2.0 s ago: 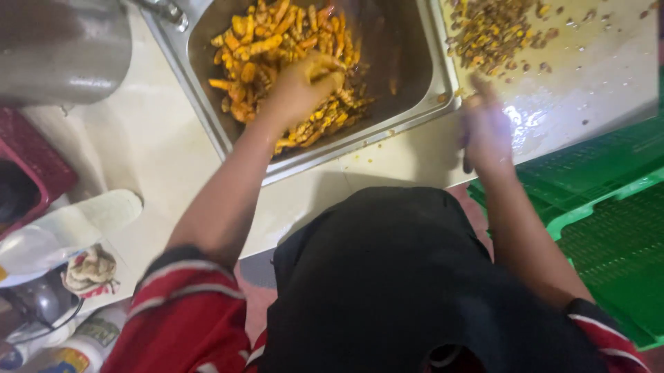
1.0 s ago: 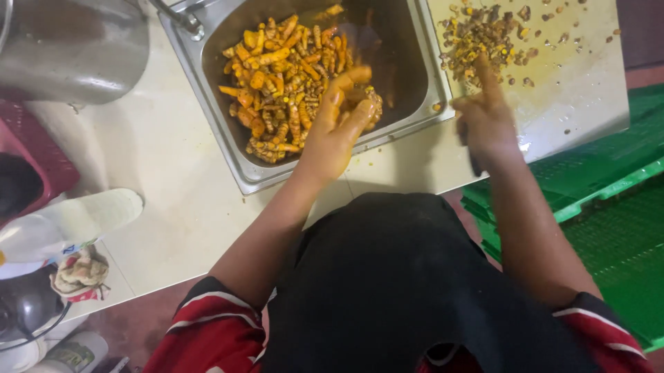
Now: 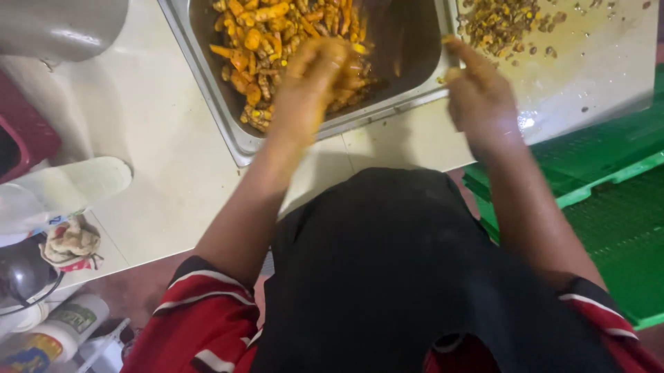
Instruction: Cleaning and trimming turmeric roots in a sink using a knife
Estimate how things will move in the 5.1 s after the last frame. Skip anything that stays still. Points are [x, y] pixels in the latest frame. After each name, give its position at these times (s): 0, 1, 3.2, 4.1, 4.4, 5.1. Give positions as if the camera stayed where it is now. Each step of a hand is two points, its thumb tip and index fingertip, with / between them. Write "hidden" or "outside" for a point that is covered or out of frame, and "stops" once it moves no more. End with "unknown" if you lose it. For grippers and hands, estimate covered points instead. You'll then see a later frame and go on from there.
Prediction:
small dark-handled knife: [456, 88] [505, 108] [507, 96] stops
pile of turmeric roots: [282, 47] [291, 53] [294, 21] [294, 21] [303, 30] [291, 44]
left hand: [339, 51]/[347, 51] [319, 85]/[321, 90] unknown
right hand: [456, 77]/[458, 38] [525, 73]/[515, 57] [524, 70]/[523, 53] [528, 69]/[522, 61] stops

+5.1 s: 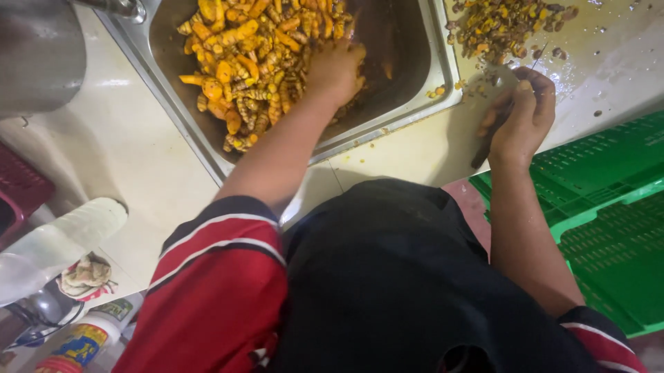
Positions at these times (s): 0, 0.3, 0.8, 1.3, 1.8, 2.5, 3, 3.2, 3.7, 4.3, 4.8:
small dark-handled knife: [499, 118] [496, 119] [484, 135] [383, 165] [407, 142] [374, 167] [450, 142] [490, 132] [491, 121] [501, 104] [500, 108]
pile of turmeric roots: [265, 62] [265, 57] [253, 76] [253, 76] [253, 76] [253, 76] [253, 76] [274, 82] [274, 74] stops
small turmeric root: hidden hidden [359, 96] [348, 148] [349, 150] [346, 121] hidden hidden hidden hidden hidden
left hand: [363, 83]/[363, 54] [353, 68]/[355, 52] [370, 108]/[369, 78] [360, 157]/[350, 137] [362, 161]/[350, 141] [345, 119]/[353, 98] [306, 105]/[316, 80] [271, 81]/[251, 50] [309, 116]/[306, 83] [325, 118]/[323, 87] [297, 106]/[302, 98]
right hand: [524, 86]/[518, 75] [521, 87]/[515, 75] [498, 93]/[501, 70] [379, 175]/[376, 132] [405, 152]/[403, 115] [369, 174]/[363, 130] [441, 112]/[439, 63] [496, 98]/[513, 44] [513, 82]/[505, 69] [522, 73]/[503, 82] [521, 76]/[498, 66]

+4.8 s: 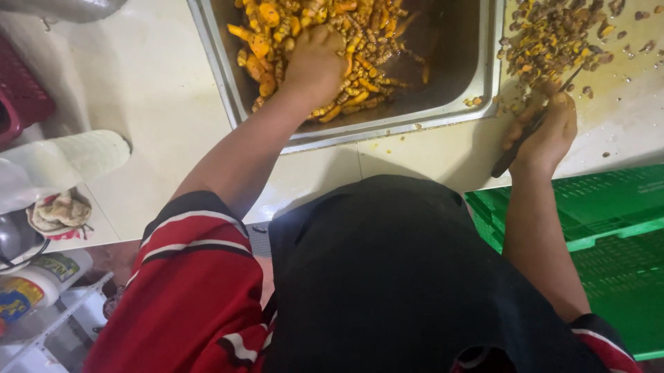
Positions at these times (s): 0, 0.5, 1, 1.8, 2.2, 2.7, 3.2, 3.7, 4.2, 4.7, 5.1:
small dark-handled knife: [533, 124] [534, 124] [534, 124] [513, 131] [475, 99] [484, 107] [448, 163] [526, 151] [441, 185] [448, 162] [450, 165]
long turmeric root: hidden hidden hidden [403, 88] [381, 111] [390, 113] [414, 136] [414, 149] [409, 160] stops
left hand: [334, 83]/[340, 77] [345, 101]/[349, 99] [367, 37]/[378, 8] [406, 98]/[404, 70] [378, 110]/[384, 94] [392, 106]/[388, 86] [418, 119]/[415, 98] [406, 145]/[421, 111] [407, 145]/[416, 113] [412, 136]/[418, 133] [417, 141]/[422, 126]
right hand: [562, 97]/[539, 86] [563, 100]/[543, 85] [563, 95]/[541, 82] [541, 90]/[534, 90] [473, 102]/[463, 95] [476, 106]/[464, 81] [439, 174]/[437, 137] [521, 129]/[543, 62] [435, 198]/[431, 143] [441, 173]/[441, 140] [445, 177]/[442, 143]

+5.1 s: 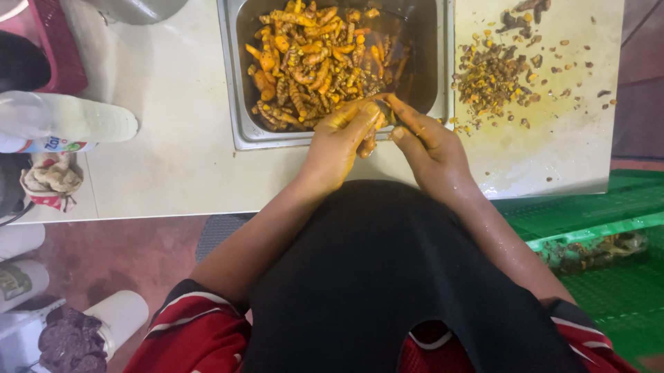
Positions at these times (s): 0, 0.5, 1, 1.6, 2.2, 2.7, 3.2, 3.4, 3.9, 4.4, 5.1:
small dark-handled knife: [398, 122] [429, 148] [479, 136] [427, 84] [401, 97] [481, 120] [430, 118] [445, 128] [441, 145] stops
pile of turmeric roots: [316, 64] [316, 64] [321, 66] [310, 59] [310, 59] [310, 59] [314, 66] [321, 74] [320, 81] [316, 87] [325, 91]
slim orange turmeric root: hidden hidden hidden [361, 46] [370, 82] [369, 84] hidden hidden hidden hidden hidden
left hand: [376, 109]/[382, 102] [382, 122]/[384, 113] [309, 83]/[313, 56] [368, 52]/[373, 40] [374, 92]/[385, 71] [365, 84]/[371, 60] [349, 83]/[339, 61] [305, 91]/[287, 66] [260, 46]/[257, 32] [261, 78]/[261, 79] [283, 64]/[284, 48]
right hand: [395, 133]/[392, 102] [421, 115]/[414, 99] [490, 94]/[500, 78] [426, 90]/[428, 57] [397, 106]/[391, 71] [483, 82]/[496, 49] [422, 103]/[428, 72] [437, 108]/[440, 87] [432, 125]/[436, 113] stops

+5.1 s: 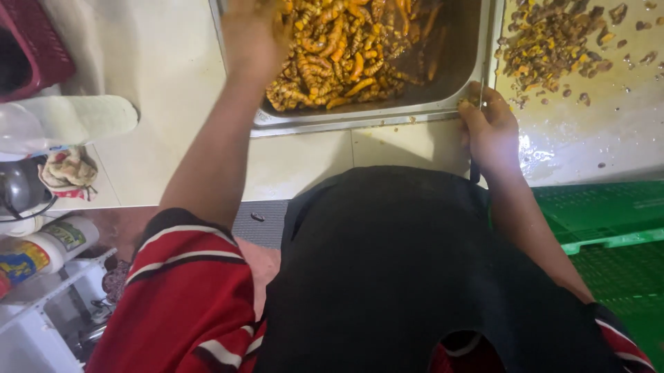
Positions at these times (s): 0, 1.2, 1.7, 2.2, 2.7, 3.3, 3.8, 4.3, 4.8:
small dark-handled knife: [478, 126] [475, 124] [480, 122] [509, 119] [521, 113] [517, 121] [519, 114] stops
pile of turmeric roots: [337, 47] [322, 38] [323, 36] [323, 30] [321, 34] [330, 28] [330, 28] [320, 30] [312, 32]
left hand: [285, 30]/[283, 8] [344, 42]/[339, 35] [350, 24]/outside outside [423, 98]/[405, 86] [330, 103]/[326, 81] outside unknown
right hand: [465, 105]/[468, 89] [462, 104]/[463, 91] [471, 105]/[473, 90] [498, 106]/[503, 92] [506, 98]/[508, 86] [508, 101]/[510, 91] [511, 98]/[508, 88] [510, 98]/[508, 89] [504, 98]/[502, 85]

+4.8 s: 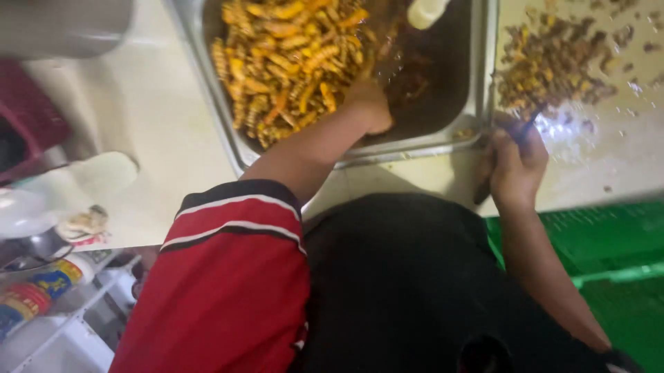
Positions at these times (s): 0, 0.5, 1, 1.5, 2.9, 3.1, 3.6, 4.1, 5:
small dark-handled knife: [510, 148] [510, 154] [509, 156] [509, 155] [477, 177] [421, 208] [402, 236] [525, 186] [457, 218]
pile of turmeric roots: [296, 64] [301, 91] [302, 98] [303, 105] [281, 114] stops
thick ridged turmeric root: hidden hidden hidden hidden [376, 179] [376, 193] [375, 200] [366, 193] [365, 205]
left hand: [382, 117]/[371, 116] [314, 142]/[307, 120] unknown
right hand: [497, 134]/[495, 119] [496, 142]/[495, 128] [499, 139]/[496, 129] [499, 138]/[497, 128] [477, 158]/[477, 123] [414, 215]/[411, 172] [395, 243]/[387, 206] [521, 166]/[544, 115] [453, 192]/[449, 154]

